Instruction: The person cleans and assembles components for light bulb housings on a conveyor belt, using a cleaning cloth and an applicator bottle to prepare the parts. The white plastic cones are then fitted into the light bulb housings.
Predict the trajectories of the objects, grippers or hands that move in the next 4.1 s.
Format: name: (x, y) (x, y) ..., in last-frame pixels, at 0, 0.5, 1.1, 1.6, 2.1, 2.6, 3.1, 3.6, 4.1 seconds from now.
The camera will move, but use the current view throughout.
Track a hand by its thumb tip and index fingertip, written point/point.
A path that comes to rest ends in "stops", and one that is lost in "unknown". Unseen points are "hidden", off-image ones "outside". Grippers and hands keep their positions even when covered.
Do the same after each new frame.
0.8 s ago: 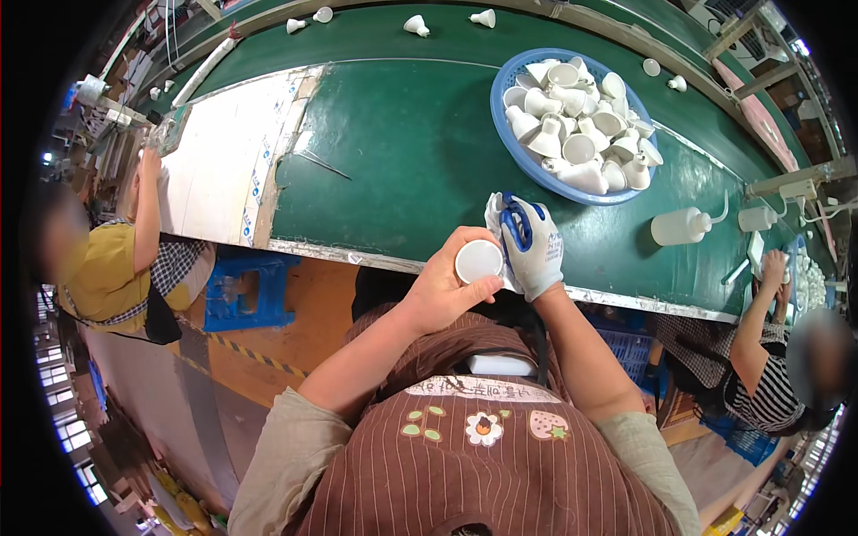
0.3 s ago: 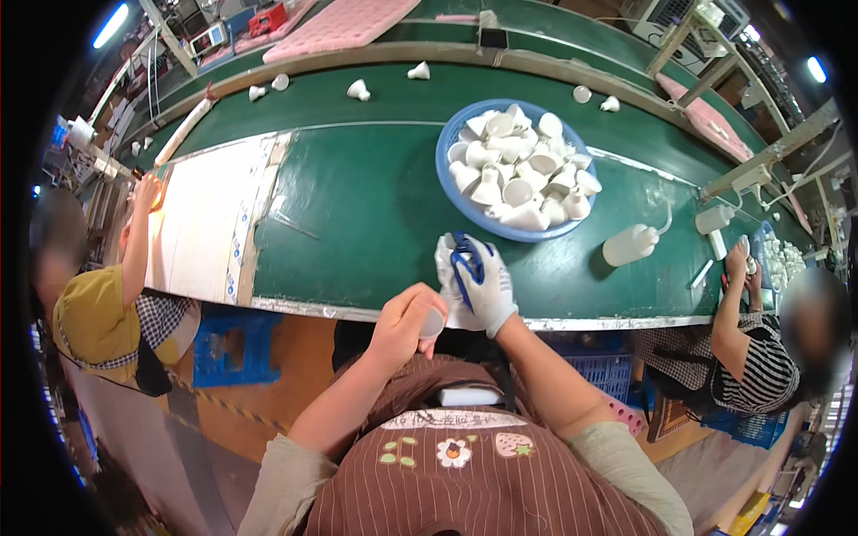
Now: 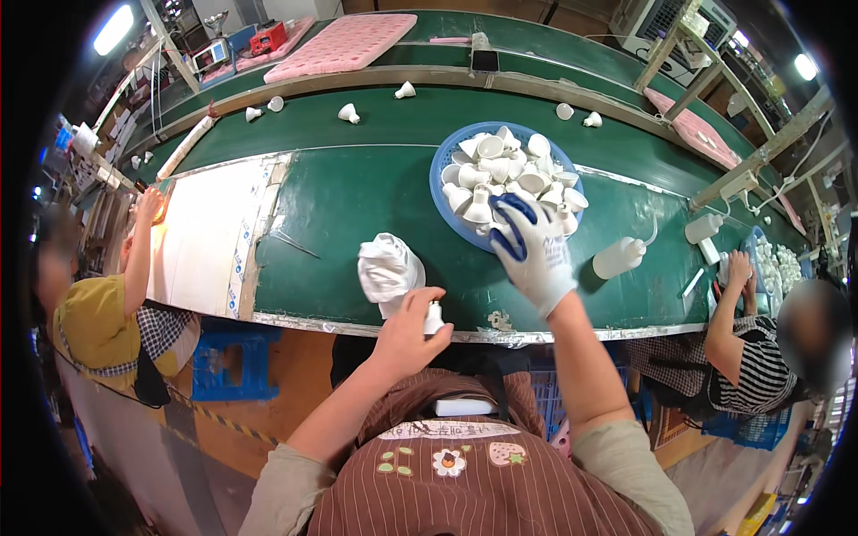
white light bulb housing: (432, 318) (451, 306) (452, 307) (443, 297) (443, 311) (445, 334) (354, 301) (344, 311) (436, 312)
white cleaning cloth: (389, 272) (389, 272) (389, 272) (389, 272) (389, 272) (389, 272) (389, 272) (359, 268) (434, 308)
small white wiping wad: (506, 239) (491, 252) (464, 302) (482, 289) (462, 295) (461, 283) (494, 259) (522, 237) (522, 237)
left hand: (445, 324)/(440, 301) (443, 328)/(437, 295) (454, 326)/(449, 307) (423, 294)/(456, 318) (426, 296)/(444, 338) (427, 304)/(439, 359) (324, 295)/(355, 316) (307, 314)/(333, 317) (438, 331)/(415, 309)
right hand: (494, 243)/(497, 211) (506, 276)/(500, 242) (491, 319)/(470, 302) (500, 309)/(483, 287) (483, 316)/(470, 289) (494, 294)/(475, 271) (515, 248)/(513, 208) (395, 287)/(391, 262) (432, 298)/(428, 285)

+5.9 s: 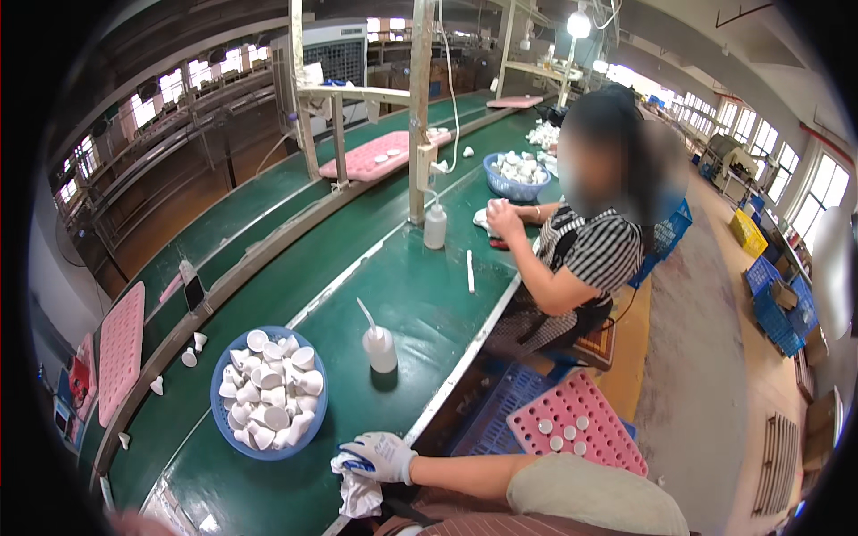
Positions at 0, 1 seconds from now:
left hand: (117, 497)/(127, 454) (310, 512)/(276, 503)

